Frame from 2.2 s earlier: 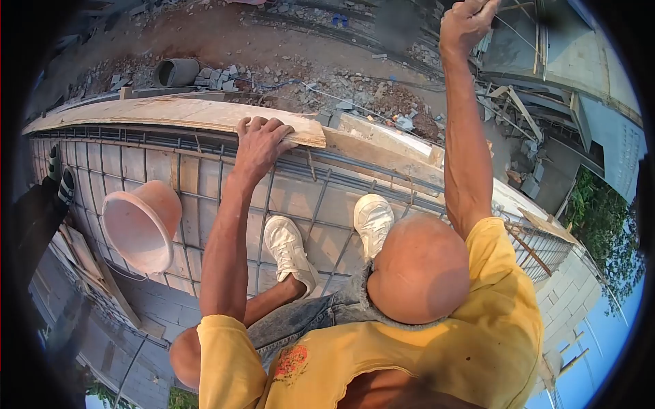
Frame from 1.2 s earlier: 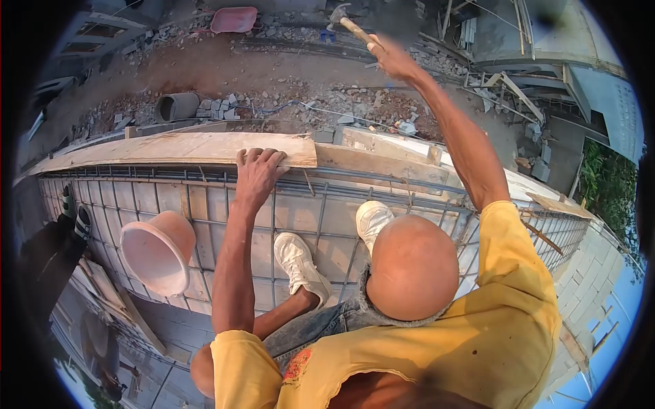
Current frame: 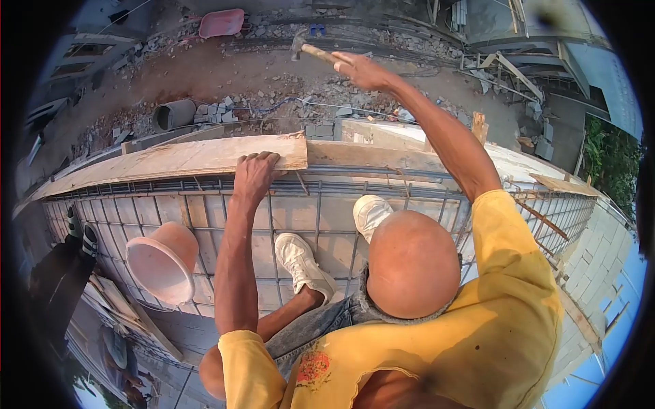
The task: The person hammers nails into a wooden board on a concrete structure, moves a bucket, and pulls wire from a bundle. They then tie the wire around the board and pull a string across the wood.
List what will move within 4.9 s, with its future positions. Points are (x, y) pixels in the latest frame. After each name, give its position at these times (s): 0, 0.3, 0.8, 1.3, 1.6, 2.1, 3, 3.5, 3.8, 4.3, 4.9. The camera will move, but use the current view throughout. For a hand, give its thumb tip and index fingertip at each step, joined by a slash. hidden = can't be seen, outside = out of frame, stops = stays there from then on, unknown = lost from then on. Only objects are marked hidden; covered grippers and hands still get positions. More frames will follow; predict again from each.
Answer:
claw hammer with wooden handle: (316, 52) (339, 22) (320, 68) (305, 109) (298, 130) (297, 79) (324, 3) (329, 58) outside (396, 94) (342, 122)
left hand: (280, 173)/(275, 157) (281, 172)/(276, 159) (278, 171)/(275, 158) (279, 170)/(276, 158) (275, 170)/(274, 156) (280, 170)/(278, 156) (276, 170)/(276, 155) (279, 166)/(278, 151) (278, 165)/(275, 149) (276, 157)/(276, 143) (275, 156)/(275, 146)
right hand: (336, 66)/(334, 52) (336, 53)/(351, 36) outside outside (313, 96)/(308, 79) (314, 109)/(317, 95) (332, 18)/(333, 21) (349, 71)/(347, 58) outside (415, 126)/(414, 122) (368, 150)/(363, 129)

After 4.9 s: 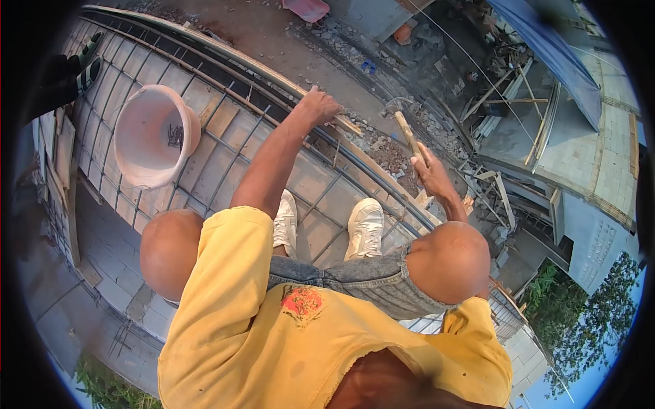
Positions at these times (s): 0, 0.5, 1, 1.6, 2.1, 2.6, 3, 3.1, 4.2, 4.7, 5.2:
claw hammer with wooden handle: (406, 131) (378, 125) (387, 100) (355, 128) (369, 124) (377, 128) (407, 117) (414, 118) (276, 82) (390, 77) (361, 126)
left hand: (330, 122)/(335, 116) (326, 128)/(335, 120) (344, 119)/(346, 110) (325, 121)/(331, 116) (332, 109)/(342, 105) (333, 106)/(342, 104) (331, 118)/(339, 112) (330, 117)/(339, 113) (278, 38)/(277, 49) (330, 110)/(325, 89) (327, 108)/(326, 95)
right hand: (413, 160)/(415, 146) (382, 142)/(386, 130) (386, 123)/(392, 112) (365, 146)/(365, 132) (370, 138)/(375, 131) (378, 140)/(380, 139) (401, 127)/(406, 127) (406, 128)/(414, 127) (369, 101)/(368, 90) (394, 109)/(399, 105) (367, 142)/(370, 135)

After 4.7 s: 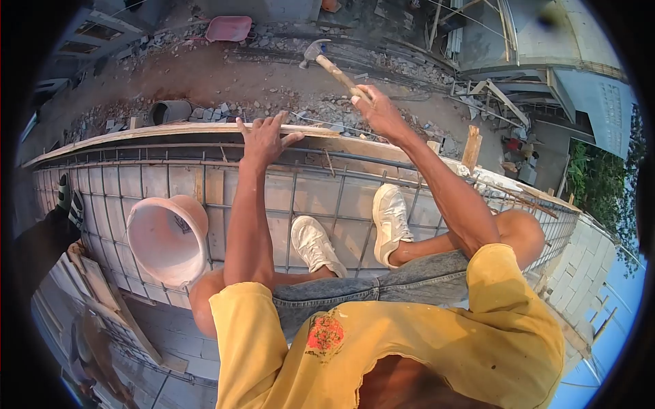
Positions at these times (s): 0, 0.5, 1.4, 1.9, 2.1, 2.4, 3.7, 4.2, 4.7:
claw hammer with wooden handle: (334, 71) (338, 121) (359, 84) (335, 112) (351, 87) (342, 96) (329, 113) (402, 2) (361, 29)
left hand: (299, 132)/(284, 115) (295, 129)/(288, 119) (292, 130)/(284, 119) (293, 126)/(286, 115) (290, 130)/(285, 121) (293, 129)/(287, 117) (283, 151)/(286, 131) (285, 151)/(285, 134) (285, 151)/(283, 137)
right hand: (355, 100)/(358, 91) (351, 132)/(350, 123) (375, 95)/(376, 88) (351, 118)/(348, 107) (360, 95)/(363, 87) (356, 107)/(356, 98) (342, 121)/(341, 115) (400, 17)/(407, 7) (380, 42)/(378, 33)

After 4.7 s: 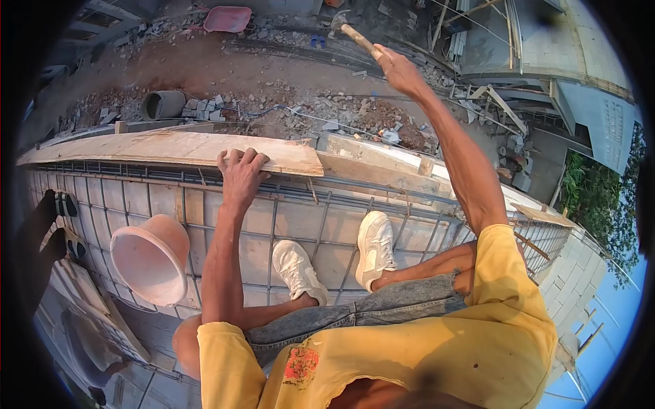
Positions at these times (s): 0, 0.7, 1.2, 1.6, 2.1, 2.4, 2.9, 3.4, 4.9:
claw hammer with wooden handle: (357, 38) (397, 13) (374, 27) (333, 141) (364, 90) (354, 104) (337, 129) (322, 138) (335, 79)
left hand: (265, 177)/(263, 162) (267, 174)/(265, 158) (267, 174)/(264, 158) (264, 173)/(260, 157) (286, 181)/(284, 160) (288, 176)/(286, 158) (291, 181)/(287, 161) (282, 173)/(280, 152) (284, 182)/(286, 161)
right hand: (378, 55)/(377, 44) (393, 10)/(397, 2) (383, 44)/(386, 36) (347, 148)/(344, 136) (365, 116)/(371, 114) (363, 115)/(366, 99) (349, 141)/(339, 126) (326, 136)/(321, 125) (349, 108)/(351, 90)

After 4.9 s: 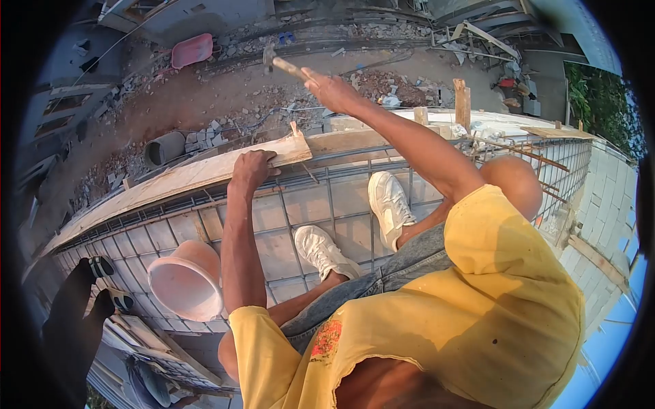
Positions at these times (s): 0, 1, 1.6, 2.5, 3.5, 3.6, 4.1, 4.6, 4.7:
claw hammer with wooden handle: (287, 67) hidden hidden (325, 60) (405, 116) (408, 119) (424, 126) (429, 133) (430, 137)
right hand: (308, 87)/(306, 71) (297, 23)/(301, 10) (300, 21)/(305, 7) (349, 72)/(346, 62) (409, 144)/(413, 139) (411, 145)/(416, 141) (421, 157)/(424, 153) (428, 165)/(432, 161) (428, 166)/(432, 162)

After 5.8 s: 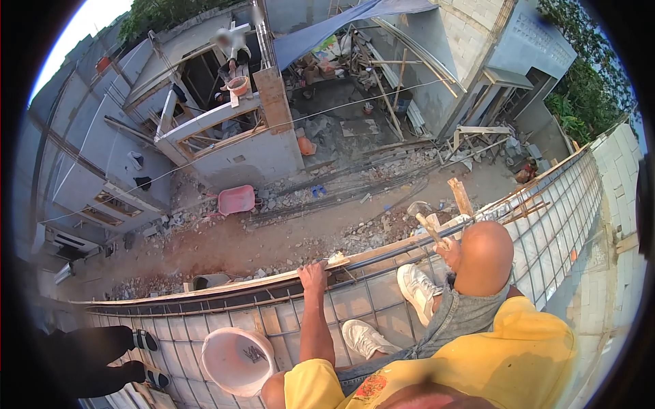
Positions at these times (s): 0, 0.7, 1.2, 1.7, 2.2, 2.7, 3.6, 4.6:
claw hammer with wooden handle: (429, 228) (424, 260) (424, 260) (424, 260) (424, 260) (424, 260) (424, 260) hidden
right hand: (436, 250)/(439, 248) (444, 264)/(446, 262) unknown

